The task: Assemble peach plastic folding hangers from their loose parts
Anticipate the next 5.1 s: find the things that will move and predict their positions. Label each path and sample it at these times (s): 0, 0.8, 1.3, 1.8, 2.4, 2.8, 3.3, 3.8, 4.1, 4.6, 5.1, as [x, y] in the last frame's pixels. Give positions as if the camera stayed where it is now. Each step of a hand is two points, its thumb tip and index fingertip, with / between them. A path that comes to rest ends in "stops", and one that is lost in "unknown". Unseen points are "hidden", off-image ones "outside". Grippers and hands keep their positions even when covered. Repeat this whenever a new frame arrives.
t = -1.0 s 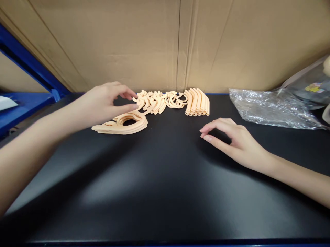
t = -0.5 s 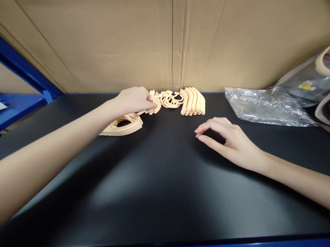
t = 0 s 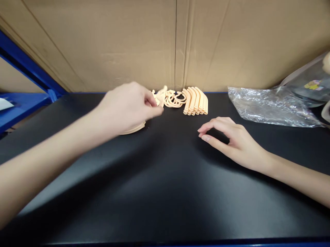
peach S-shaped hanger clip: [160, 97] [177, 142] stops
peach S-shaped hanger clip: hidden hidden [146, 101] [162, 101] [183, 154] [181, 150] [179, 146] [177, 147] stops
peach hanger hook: hidden hidden hidden hidden hidden hidden hidden hidden [171, 97] [169, 80] [145, 141]
left hand: [157, 112]/[151, 113] [155, 113]/[144, 117] [147, 106]/[140, 108] [157, 114]/[149, 120] [176, 154]/[169, 154] [173, 155]/[181, 148] [170, 149]/[180, 147] [164, 101]/[161, 104] [172, 99]/[164, 100] [170, 81]/[163, 90] [141, 139]/[128, 156]
right hand: [204, 138]/[201, 135] [204, 138]/[201, 137] [204, 139]/[201, 138] [205, 136]/[201, 129] [199, 145]/[196, 142] [200, 148]/[199, 147] [200, 149]/[197, 148] [202, 147]/[196, 143] stops

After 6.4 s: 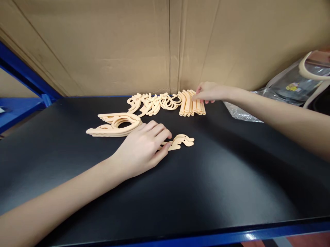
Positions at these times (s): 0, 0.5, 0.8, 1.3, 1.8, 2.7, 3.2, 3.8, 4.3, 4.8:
peach hanger hook: hidden hidden hidden hidden hidden [150, 155] [141, 140] [144, 132] [186, 138] [184, 136]
peach curved hanger arm: hidden hidden [198, 103] [199, 112] [198, 123] [195, 123] stops
peach curved hanger arm: hidden hidden [201, 105] [197, 116] [197, 127] [194, 127] stops
left hand: [171, 142]/[169, 141] [168, 140]/[166, 140] [167, 139]/[166, 139] [172, 149]/[174, 139] [173, 148]/[174, 145] [156, 135]/[164, 135] [149, 150]/[131, 147] [141, 142]/[130, 148] [163, 139]/[159, 143] [167, 136]/[176, 129]
right hand: [192, 102]/[197, 102] [195, 101]/[196, 99] [193, 99]/[199, 100] [204, 122]/[200, 104] [205, 130]/[201, 118] [202, 128]/[199, 126] [198, 144]/[196, 140] [201, 135]/[197, 135] [201, 157]/[190, 131] [198, 151]/[184, 145]

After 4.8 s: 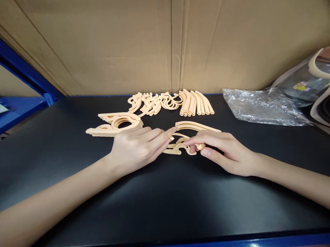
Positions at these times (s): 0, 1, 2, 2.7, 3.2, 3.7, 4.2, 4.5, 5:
peach hanger hook: [185, 138] [213, 99] [237, 97] [204, 132] [201, 132] [206, 126] [201, 128] [200, 128] [197, 130]
peach curved hanger arm: [198, 125] [198, 125] [200, 121] [144, 147] [147, 145] [155, 135] [157, 138] stops
left hand: [167, 137]/[176, 130] [174, 136]/[178, 124] [180, 119]/[173, 122] [155, 113]/[162, 120] [170, 151]/[185, 141] [175, 145]/[185, 135] [178, 151]/[189, 145] [182, 156]/[193, 147] [179, 156]/[193, 151]
right hand: [199, 153]/[185, 147] [206, 121]/[200, 112] [215, 114]/[218, 99] [203, 128]/[196, 130] [198, 137]/[197, 136] [200, 137]/[194, 128] [197, 146]/[191, 139] [197, 146]/[191, 142] [196, 146]/[192, 146]

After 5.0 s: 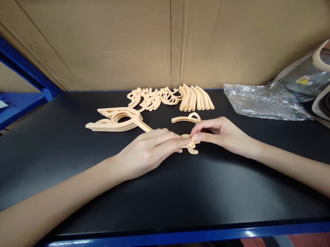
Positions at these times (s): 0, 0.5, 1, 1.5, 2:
left hand: [178, 149]/[192, 144] [175, 148]/[190, 139] [177, 149]/[192, 143] [180, 144]/[190, 136] [182, 146]/[187, 142]
right hand: [195, 140]/[191, 140] [194, 138]/[191, 138] [193, 139]/[191, 140] [194, 132]/[191, 133] [193, 134]/[190, 135]

